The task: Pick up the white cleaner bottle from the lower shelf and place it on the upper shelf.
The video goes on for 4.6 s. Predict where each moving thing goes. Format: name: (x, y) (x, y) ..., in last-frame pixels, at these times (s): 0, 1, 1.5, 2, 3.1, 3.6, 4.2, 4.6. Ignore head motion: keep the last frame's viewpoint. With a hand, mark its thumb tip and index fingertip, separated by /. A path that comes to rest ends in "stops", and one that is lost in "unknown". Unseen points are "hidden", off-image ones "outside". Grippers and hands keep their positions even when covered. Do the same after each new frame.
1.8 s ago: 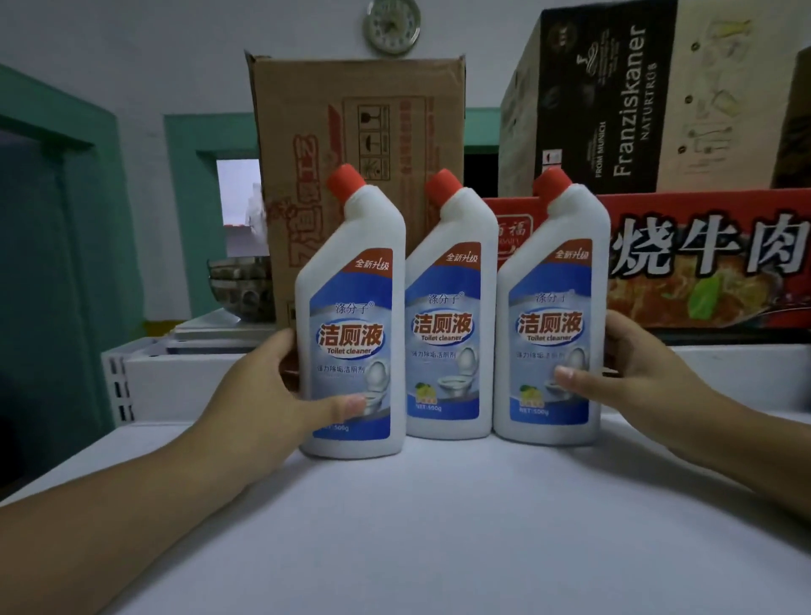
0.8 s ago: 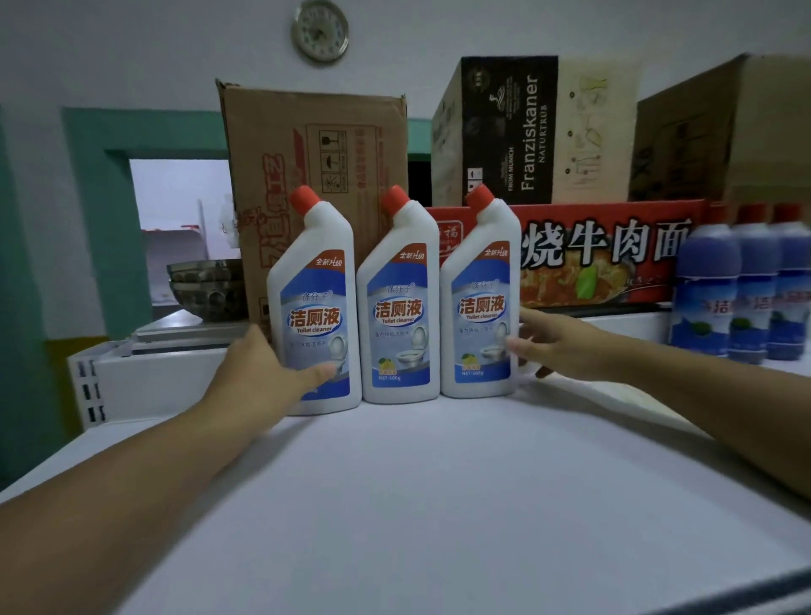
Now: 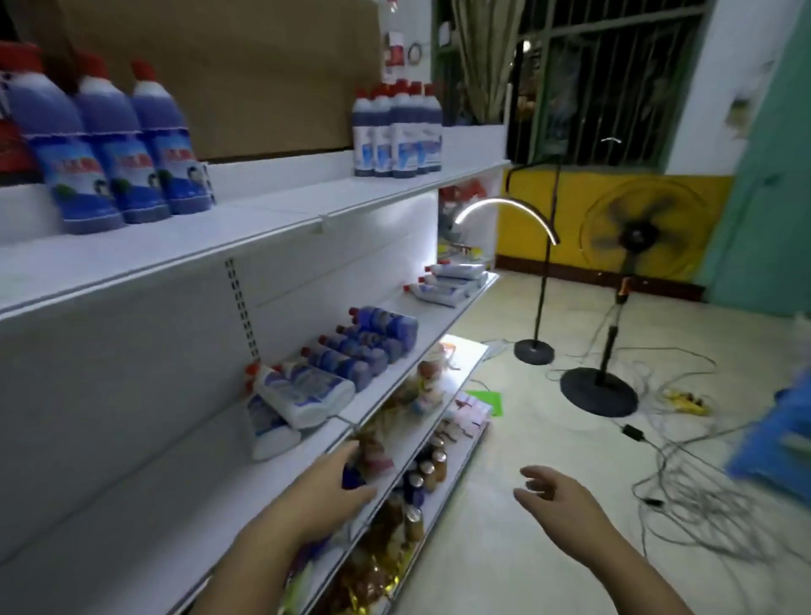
white angled-neck cleaner bottle: (433, 294) (433, 294) (433, 294) (433, 294) (437, 296) (441, 289) (481, 292) (499, 340)
white angled-neck cleaner bottle: (456, 270) (456, 270) (456, 270) (456, 270) (459, 270) (460, 269) (475, 260) (470, 294)
left hand: (384, 478)/(364, 432) (539, 335)/(522, 326) (519, 301)/(503, 299) (498, 284)/(487, 287) (452, 282)/(440, 293) (460, 276)/(447, 284) (511, 275)/(486, 290) (536, 316)/(507, 335)
right hand: (509, 493)/(511, 476) (611, 358)/(614, 357) (572, 310)/(574, 312) (542, 281)/(543, 284) (463, 269)/(463, 268) (463, 265)/(461, 266) (507, 264)/(482, 266) (509, 300)/(481, 300)

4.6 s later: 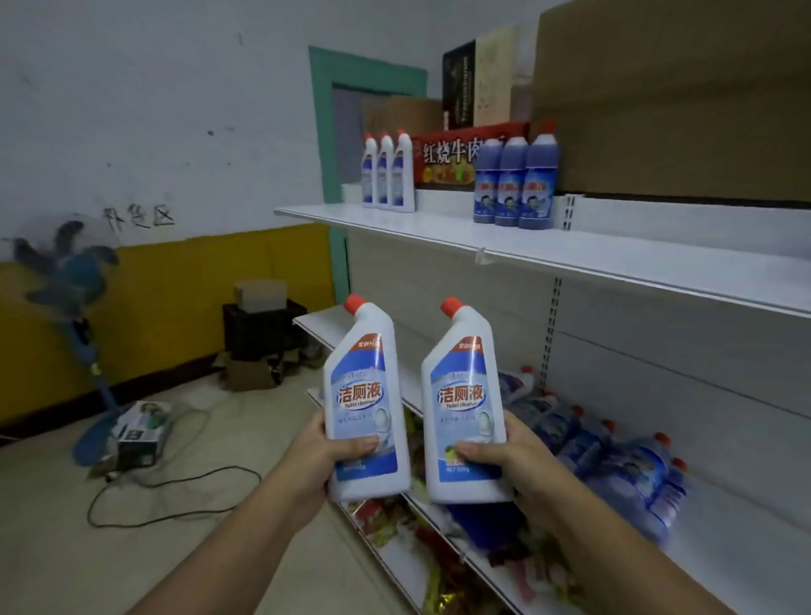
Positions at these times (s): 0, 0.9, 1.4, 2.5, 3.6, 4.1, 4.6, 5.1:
white angled-neck cleaner bottle: (365, 406) (266, 242) (317, 171) (360, 178) (365, 177) (303, 169) hidden hidden
white angled-neck cleaner bottle: (464, 406) (317, 237) (335, 160) (343, 169) (341, 170) (309, 171) hidden hidden
left hand: (385, 453)/(371, 417) (275, 266)/(272, 248) (313, 189)/(320, 177) (356, 192)/(364, 178) (357, 203)/(369, 188) (298, 182)/(316, 181) (332, 293)/(368, 302) (319, 407)/(356, 414)
right hand: (450, 455)/(456, 420) (306, 262)/(318, 248) (337, 183)/(356, 172) (361, 190)/(377, 180) (373, 201)/(389, 197) (366, 199)/(378, 202) (358, 327)/(377, 337) (274, 502)/(282, 543)

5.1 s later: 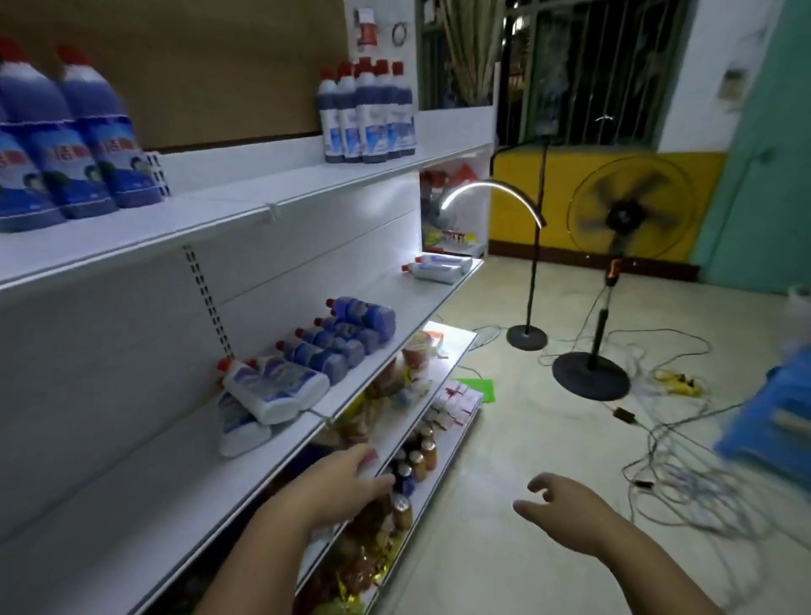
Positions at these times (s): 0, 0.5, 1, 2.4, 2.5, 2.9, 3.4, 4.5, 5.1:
white angled-neck cleaner bottle: (435, 273) (435, 273) (435, 273) (435, 273) (432, 272) (436, 268) (434, 269) (354, 287) outside
white angled-neck cleaner bottle: (446, 262) (446, 262) (446, 262) (446, 262) (445, 262) (444, 264) (440, 266) (312, 275) outside
left hand: (397, 469)/(382, 439) (475, 372)/(466, 361) (497, 306)/(485, 303) (443, 262)/(422, 269) (446, 264)/(421, 276) (449, 264)/(441, 269) (455, 267)/(439, 271) (388, 290)/(335, 310) outside
right hand: (510, 500)/(525, 487) (560, 398)/(573, 399) (579, 312)/(586, 316) (461, 251)/(459, 253) (454, 255)/(455, 259) (452, 261)/(452, 264) (452, 261)/(449, 264) (383, 267)/(329, 279) (42, 143)/outside

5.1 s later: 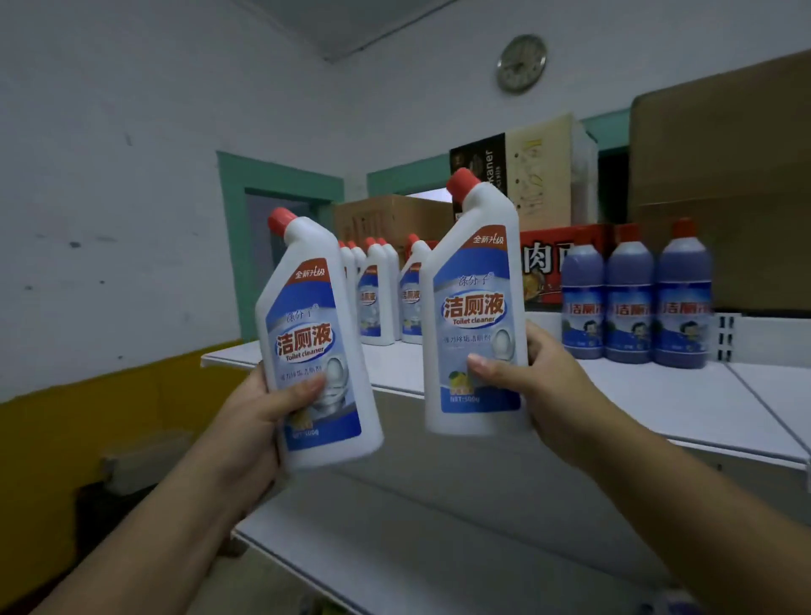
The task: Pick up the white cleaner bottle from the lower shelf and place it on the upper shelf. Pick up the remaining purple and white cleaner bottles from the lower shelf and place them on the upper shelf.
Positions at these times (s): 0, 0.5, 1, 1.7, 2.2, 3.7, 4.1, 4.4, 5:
white angled-neck cleaner bottle: (317, 349) (379, 283) (402, 294) (407, 293) (404, 292) hidden hidden hidden hidden
white angled-neck cleaner bottle: (475, 311) (465, 260) (442, 287) (440, 290) (444, 289) hidden hidden hidden hidden
left hand: (331, 381)/(327, 353) (390, 299)/(379, 285) (419, 312)/(408, 295) (427, 355)/(440, 302) (403, 354)/(428, 309) outside outside outside outside
right hand: (468, 363)/(470, 326) (457, 283)/(469, 266) (441, 310)/(452, 293) (446, 332)/(457, 299) (449, 332)/(468, 292) unknown

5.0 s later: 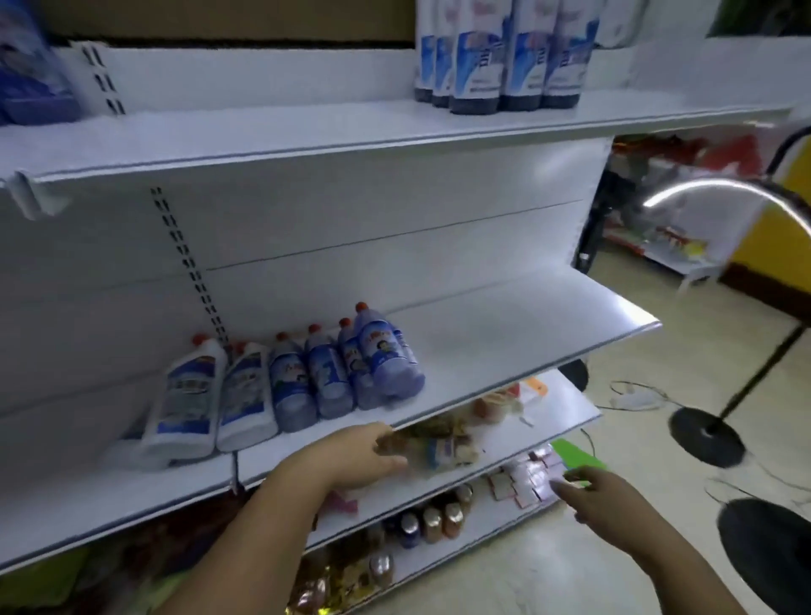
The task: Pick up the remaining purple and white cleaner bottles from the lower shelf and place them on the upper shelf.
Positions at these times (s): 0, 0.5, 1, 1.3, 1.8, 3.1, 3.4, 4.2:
purple cleaner bottle with red cap: (384, 351) (384, 351) (417, 328) (465, 326) (513, 333) (270, 438) (110, 428) outside
purple cleaner bottle with red cap: hidden (397, 342) (397, 342) (399, 344) (424, 342) (77, 551) outside outside
left hand: (408, 456)/(398, 433) (343, 410)/(326, 393) (374, 360)/(371, 357) (403, 363)/(390, 363) (450, 347)/(422, 360) (135, 546)/(115, 516) outside outside
right hand: (546, 480)/(556, 481) (386, 355)/(403, 360) (415, 323)/(412, 338) (466, 316)/(454, 336) (525, 324)/(509, 342) (265, 573)/(252, 468) outside/(66, 485) outside

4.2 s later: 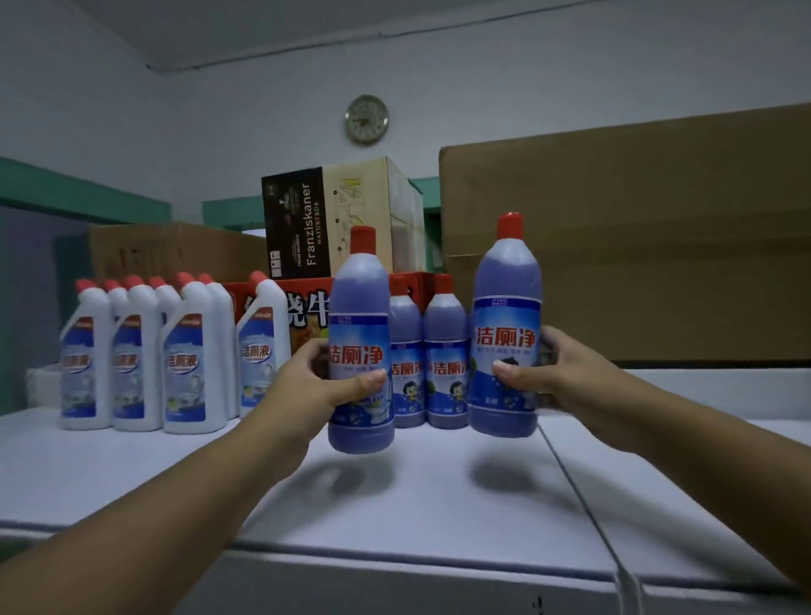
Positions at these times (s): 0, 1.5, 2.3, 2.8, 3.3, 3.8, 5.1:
purple cleaner bottle with red cap: (506, 330) (447, 358) stops
purple cleaner bottle with red cap: (360, 342) (395, 359) hidden hidden hidden hidden (398, 364)
left hand: (384, 373)/(361, 341) (406, 425)/(402, 380) outside outside outside outside outside
right hand: (490, 371)/(492, 338) (449, 404)/(447, 378) outside outside outside outside unknown

